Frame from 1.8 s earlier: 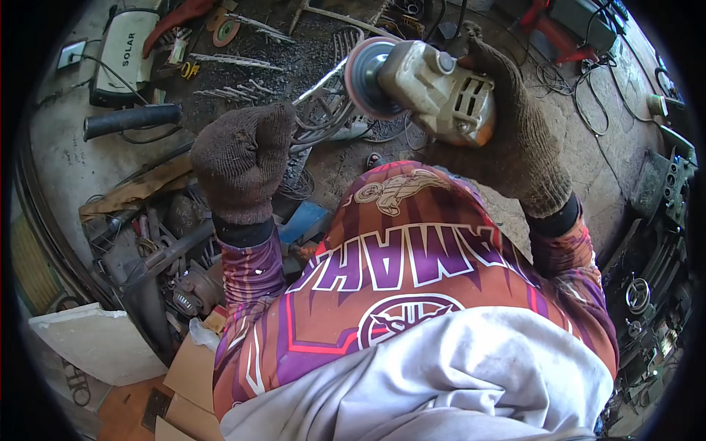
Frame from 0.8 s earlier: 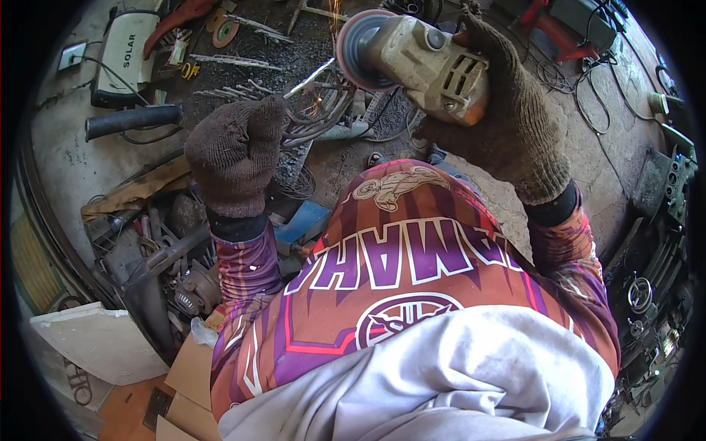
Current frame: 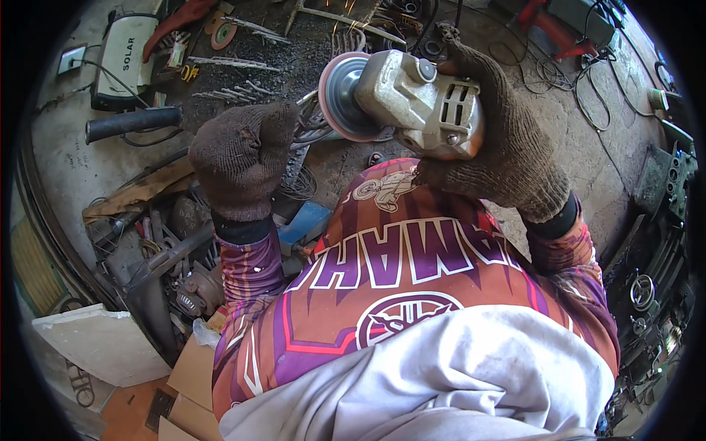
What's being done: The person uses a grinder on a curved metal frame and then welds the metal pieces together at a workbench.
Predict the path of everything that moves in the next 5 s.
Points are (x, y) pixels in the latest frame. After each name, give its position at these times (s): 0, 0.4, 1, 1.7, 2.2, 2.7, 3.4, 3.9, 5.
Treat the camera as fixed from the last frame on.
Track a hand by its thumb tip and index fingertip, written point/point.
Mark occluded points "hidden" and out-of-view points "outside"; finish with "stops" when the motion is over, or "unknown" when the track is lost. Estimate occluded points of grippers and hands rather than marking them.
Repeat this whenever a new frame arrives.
angle grinder with orange body: (427, 106) (428, 118) (427, 115) (427, 106) (441, 79) (415, 106) (414, 119) (402, 125) (420, 130)
curved metal wire cage frame: (309, 117) (315, 101) (314, 103) (309, 104) (315, 101) (300, 102) (300, 103) (307, 76) (332, 78)
left hand: (284, 109)/(273, 110) (280, 106)/(264, 111) (280, 109)/(266, 112) (279, 107)/(267, 111) (274, 104)/(264, 112) (256, 104)/(251, 116) (268, 111)/(261, 116) (262, 139)/(264, 137) (297, 144)/(299, 148)
right hand: (429, 173)/(443, 55) (428, 181)/(443, 66) (427, 182)/(440, 60) (425, 176)/(443, 49) (432, 138)/(458, 30) (415, 175)/(426, 53) (418, 190)/(425, 64) (407, 192)/(413, 68) (436, 192)/(430, 75)

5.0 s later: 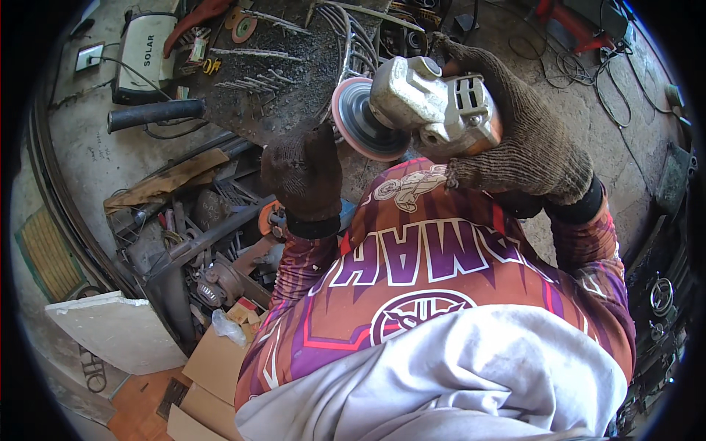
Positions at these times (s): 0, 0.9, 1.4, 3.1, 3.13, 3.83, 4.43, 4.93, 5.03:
angle grinder with orange body: (439, 107) (438, 80) (432, 75) (432, 69) (432, 69) (433, 74) (437, 87) (410, 88) (412, 86)
curved metal wire cage frame: (351, 61) (331, 85) (321, 86) (306, 83) (307, 82) (297, 92) (290, 102) (283, 85) (283, 80)
left hand: (317, 124)/(319, 129) (301, 119)/(294, 125) (289, 106)/(282, 113) (251, 96)/(253, 108) (252, 97)/(253, 108) (226, 94)/(240, 108) (221, 89)/(229, 92) (228, 116)/(239, 125) (233, 123)/(242, 125)
right hand: (458, 171)/(446, 53) (440, 143)/(449, 26) (433, 136)/(444, 20) (428, 127)/(445, 24) (427, 128)/(444, 24) (429, 135)/(445, 34) (437, 145)/(449, 45) (418, 151)/(420, 41) (417, 150)/(421, 39)

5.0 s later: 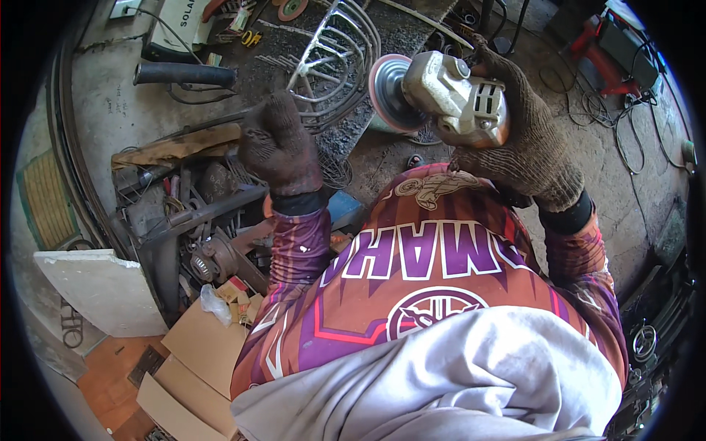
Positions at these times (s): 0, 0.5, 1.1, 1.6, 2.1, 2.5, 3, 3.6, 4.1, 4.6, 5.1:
angle grinder with orange body: (460, 99) (451, 98) (453, 105) (458, 120) (466, 117) (466, 118) (465, 111) (466, 118) (454, 116) (451, 107) (452, 101)
curved metal wire cage frame: (333, 66) (333, 72) (344, 55) (368, 65) (364, 66) (366, 68) (367, 69) (364, 72) (351, 68) (351, 69) (345, 69)
left hand: (276, 97)/(281, 102) (323, 119)/(309, 118) (359, 121)/(344, 104) (378, 128)/(369, 111) (376, 127)/(367, 115) (381, 127)/(364, 111) (382, 131)/(367, 115) (386, 129)/(369, 120) (381, 128)/(361, 112) (369, 130)/(347, 108) (358, 119)/(345, 112)
right hand: (453, 159)/(476, 58) (446, 157)/(468, 60) (448, 159)/(467, 62) (462, 175)/(472, 76) (471, 159)/(471, 84) (469, 164)/(471, 83) (473, 155)/(462, 84) (476, 164)/(466, 89) (464, 161)/(454, 85) (458, 160)/(450, 77) (455, 153)/(457, 66)

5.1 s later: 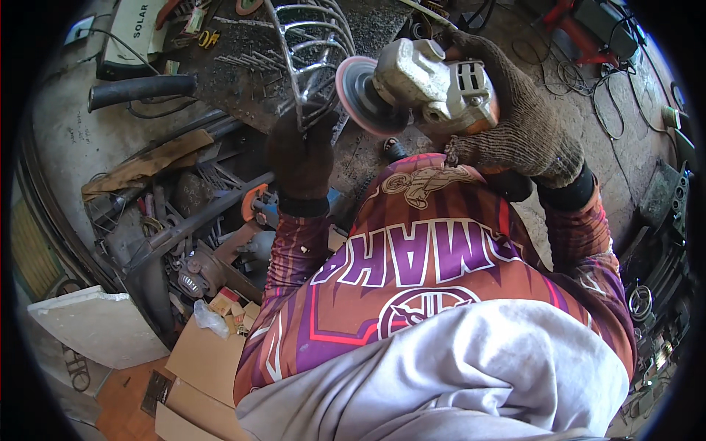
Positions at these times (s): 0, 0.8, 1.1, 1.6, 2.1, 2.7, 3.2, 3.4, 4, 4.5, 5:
angle grinder with orange body: (442, 88) (440, 79) (424, 62) (434, 76) (432, 83) (451, 99) (463, 106) (461, 99) (457, 86) (462, 107) (471, 112)
curved metal wire cage frame: (313, 57) (310, 54) (305, 49) (296, 56) (318, 43) (329, 57) (318, 62) (321, 62) (311, 63) (351, 56) (362, 56)
left hand: (332, 112)/(317, 106) (315, 106)/(299, 103) (317, 105)/(306, 101) (308, 117)/(297, 110) (326, 124)/(320, 115) (332, 132)/(319, 117) (320, 115)/(308, 109) (299, 99)/(291, 87) (273, 83)/(261, 71) (311, 65)/(299, 49) (316, 61)/(308, 47)
right hand: (448, 146)/(446, 48) (434, 135)/(454, 29) (424, 130)/(443, 12) (430, 125)/(445, 28) (439, 152)/(436, 27) (461, 169)/(449, 58) (467, 168)/(459, 68) (465, 160)/(465, 63) (456, 151)/(468, 49) (454, 172)/(476, 52) (461, 173)/(487, 56)

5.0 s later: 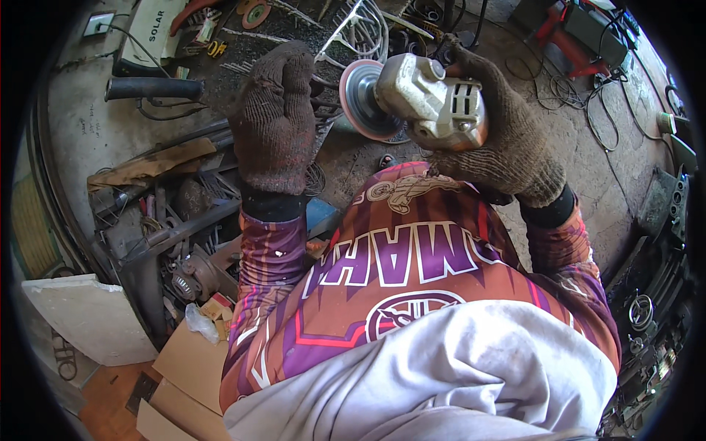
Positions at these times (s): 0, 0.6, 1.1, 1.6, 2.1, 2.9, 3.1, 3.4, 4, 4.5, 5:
angle grinder with orange body: (438, 101) (454, 81) (428, 70) (428, 62) (422, 56) (425, 61) (423, 59) (418, 64) (419, 73) (420, 63) (387, 47)
curved metal wire cage frame: (342, 57) (315, 80) (323, 83) (321, 78) (319, 81) (325, 92) (326, 92) (324, 93) (309, 88) (291, 83) (287, 83)
left hand: (304, 61)/(299, 51) (332, 3)/outside (332, 22)/(322, 16) (323, 13)/(315, 8) (329, 24)/(321, 17) (320, 29)/(328, 17) (317, 32)/(328, 19) (319, 30)/(329, 18) (294, 34)/(308, 19) (269, 32)/(290, 14) (263, 43)/(281, 24)
right hand: (433, 157)/(450, 52) (440, 135)/(478, 39) (425, 114)/(449, 32) (422, 101)/(444, 26) (419, 95)/(438, 14) (418, 103)/(442, 20) (416, 102)/(441, 19) (417, 106)/(439, 24) (415, 113)/(437, 33) (417, 111)/(438, 28) (390, 93)/(403, 10)

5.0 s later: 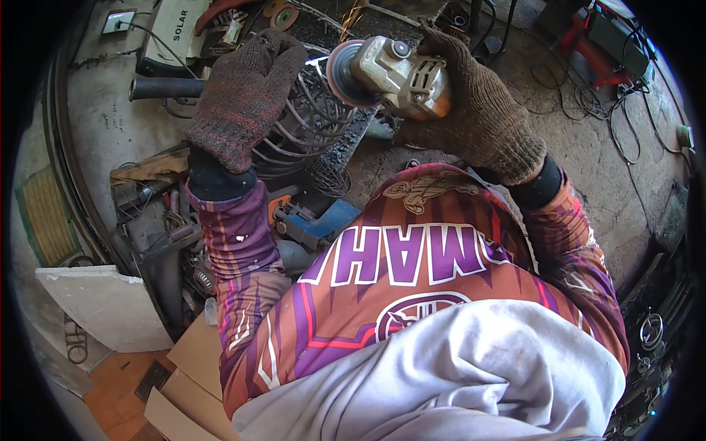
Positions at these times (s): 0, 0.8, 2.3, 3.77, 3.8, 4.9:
angle grinder with orange body: (406, 79) (390, 97) (378, 116) (497, 112) (498, 111) (303, 57)
curved metal wire cage frame: (306, 112) (283, 147) (273, 151) (304, 94) (306, 95) (269, 137)
left hand: (279, 71)/(296, 49) (270, 100)/(268, 89) (250, 109)/(248, 100) (227, 98)/(246, 90) (230, 95)/(250, 89) (396, 163)/(382, 131)
right hand: (408, 126)/(424, 39) (394, 145)/(408, 54) (392, 163)/(381, 71) (482, 144)/(503, 74) (483, 143)/(503, 74) (301, 103)/outside

